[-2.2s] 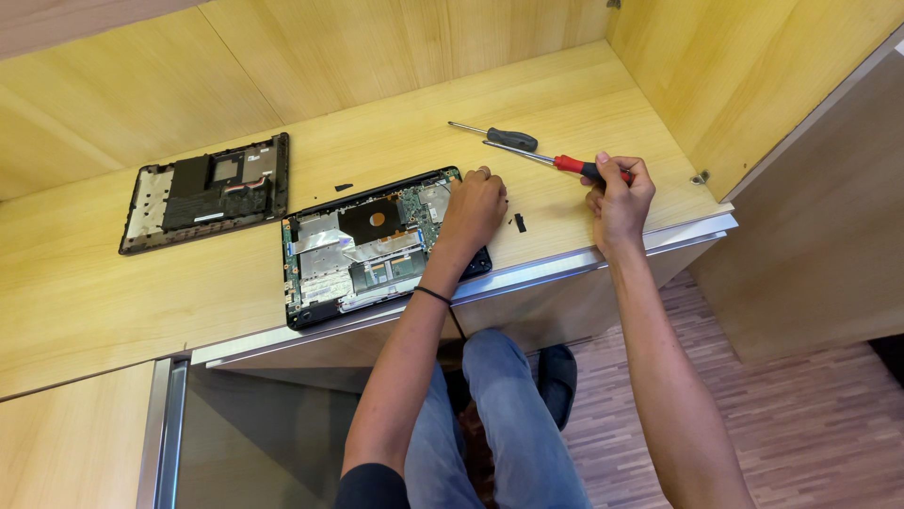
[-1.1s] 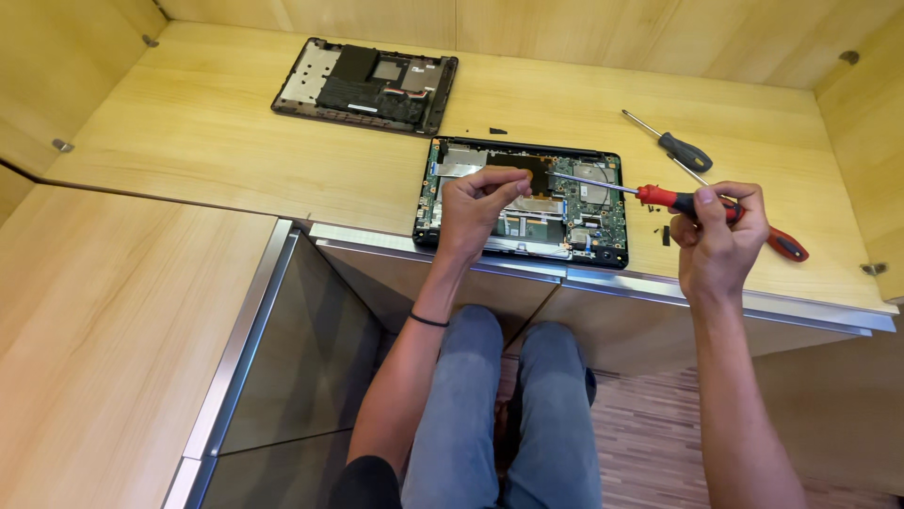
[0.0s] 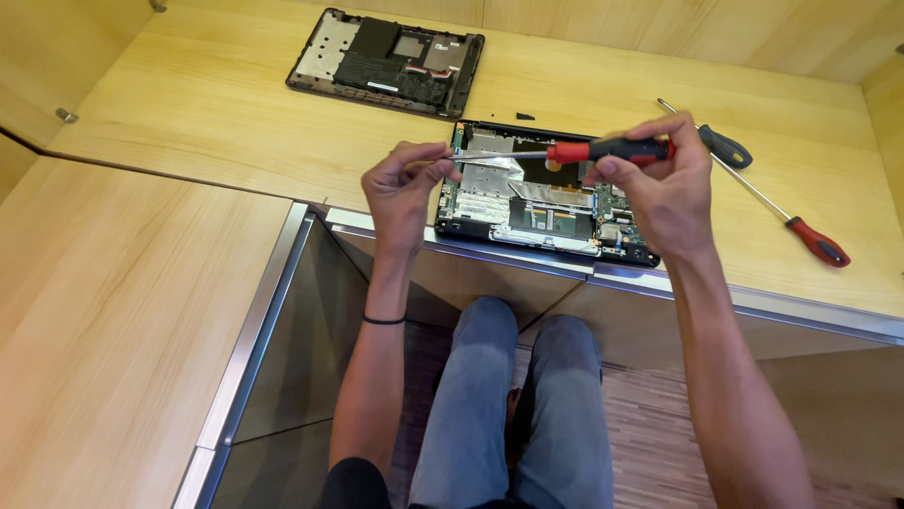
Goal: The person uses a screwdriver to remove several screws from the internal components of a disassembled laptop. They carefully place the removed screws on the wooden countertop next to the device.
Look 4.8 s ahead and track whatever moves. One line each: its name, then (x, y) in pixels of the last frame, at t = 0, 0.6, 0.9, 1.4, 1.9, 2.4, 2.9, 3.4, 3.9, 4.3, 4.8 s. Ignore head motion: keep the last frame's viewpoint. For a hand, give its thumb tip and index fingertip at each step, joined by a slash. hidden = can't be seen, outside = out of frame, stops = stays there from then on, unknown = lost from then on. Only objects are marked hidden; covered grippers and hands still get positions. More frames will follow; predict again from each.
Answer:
red and black screwdriver: (565, 153) (458, 114) (445, 115) (445, 120) (461, 115) (446, 105) (448, 103) (444, 111) (453, 106) (456, 108) (448, 107)
left hand: (455, 162)/(448, 148) (444, 165)/(441, 133) (437, 171)/(434, 132) (437, 171)/(441, 135) (437, 170)/(441, 138) (456, 127)/(459, 122) (452, 132)/(455, 135) (461, 142)/(460, 135) (461, 139)/(459, 135) (453, 144)/(456, 138) (459, 138)/(451, 138)
right hand: (600, 156)/(625, 138) (469, 106)/(466, 86) (450, 106)/(442, 87) (449, 114)/(439, 94) (459, 98)/(461, 74) (400, 80)/(454, 58) (416, 69)/(463, 46) (407, 77)/(459, 70) (415, 81)/(475, 73) (414, 65)/(463, 70) (413, 74)/(450, 60)

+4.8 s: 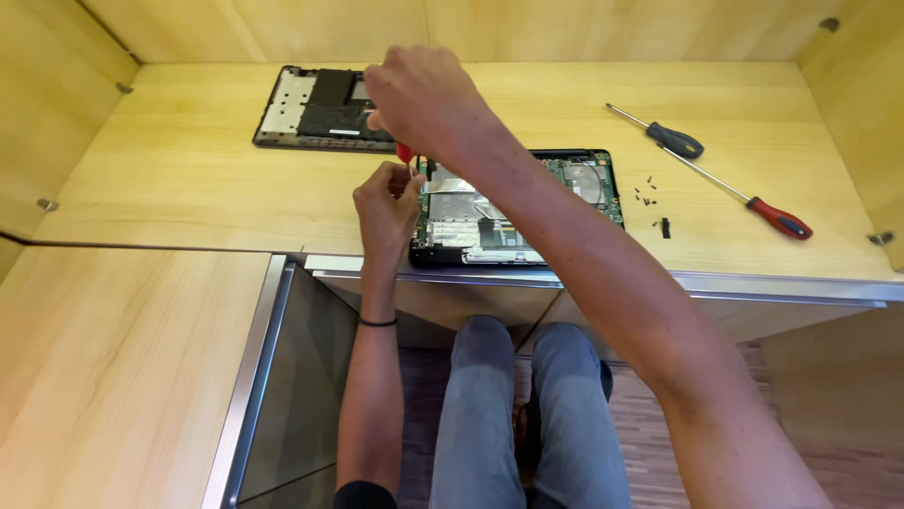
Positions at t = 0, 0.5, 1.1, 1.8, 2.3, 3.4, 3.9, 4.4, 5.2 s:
red and black screwdriver: (405, 150) (414, 157) (728, 161) (749, 169) (695, 175) (495, 141) (449, 146) (422, 109) (406, 118)
tiny screw: hidden hidden hidden hidden (595, 157) (404, 192) (399, 195) (421, 159) hidden
left hand: (421, 176)/(413, 177) (422, 176)/(418, 181) (640, 209)/(648, 205) (641, 191)/(644, 200) (594, 165)/(591, 154) (403, 193)/(396, 169) (395, 201)/(399, 165) (418, 162)/(407, 121) (416, 164)/(412, 129)
right hand: (367, 124)/(400, 107) (410, 136)/(397, 135) (789, 152)/(780, 156) (804, 173)/(799, 177) (761, 179)/(763, 172) (541, 125)/(551, 98) (477, 127)/(481, 100) (415, 89)/(415, 64) (398, 106)/(389, 85)

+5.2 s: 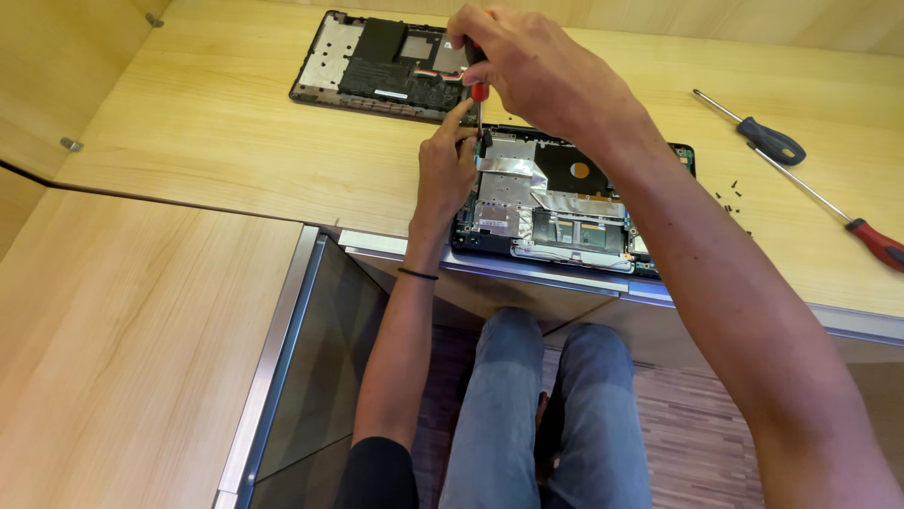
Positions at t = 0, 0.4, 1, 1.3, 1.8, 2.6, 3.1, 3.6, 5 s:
red and black screwdriver: (479, 91) (481, 91) (486, 89) (485, 78) (489, 78) (491, 79) (492, 75) (495, 78) (487, 79)
left hand: (471, 142)/(472, 100) (468, 146)/(476, 101) (467, 148)/(479, 108) (494, 118)/(487, 110) (494, 110)/(491, 106) (495, 115)/(494, 99) (497, 113)/(495, 104) (497, 116)/(495, 111) (458, 164)/(467, 150)
right hand: (470, 74)/(464, 48) (470, 78)/(465, 52) (475, 70)/(477, 48) (450, 49)/(490, 11) (450, 38)/(508, 29) (470, 43)/(509, 22) (465, 36)/(510, 25) (451, 50)/(514, 32) (488, 50)/(484, 63)

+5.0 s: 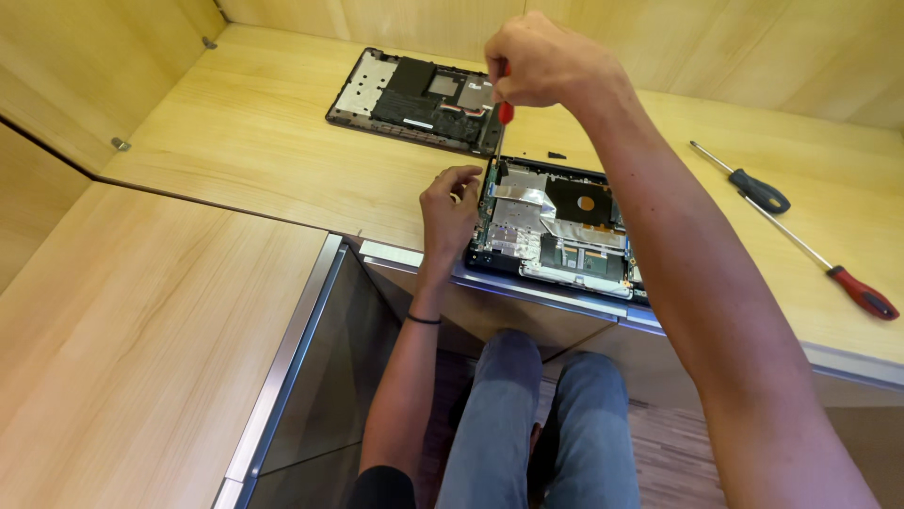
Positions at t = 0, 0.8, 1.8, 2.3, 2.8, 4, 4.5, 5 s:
red and black screwdriver: (506, 110) (683, 132) (809, 239) (804, 242) (809, 242) (808, 230) (775, 227) (760, 226)
left hand: (473, 182)/(483, 171) (476, 210)/(486, 199) (497, 213)/(514, 201) (545, 228)/(547, 197) (549, 224)/(542, 206) (536, 203)/(541, 188) (423, 134)/(439, 98) (410, 127)/(443, 103)
right hand: (508, 86)/(504, 96) (724, 112)/(760, 101) (861, 230)/(877, 231) (854, 229)/(871, 232) (859, 233)/(876, 239) (849, 243)/(869, 249) (783, 254)/(820, 246) (768, 256)/(801, 239)

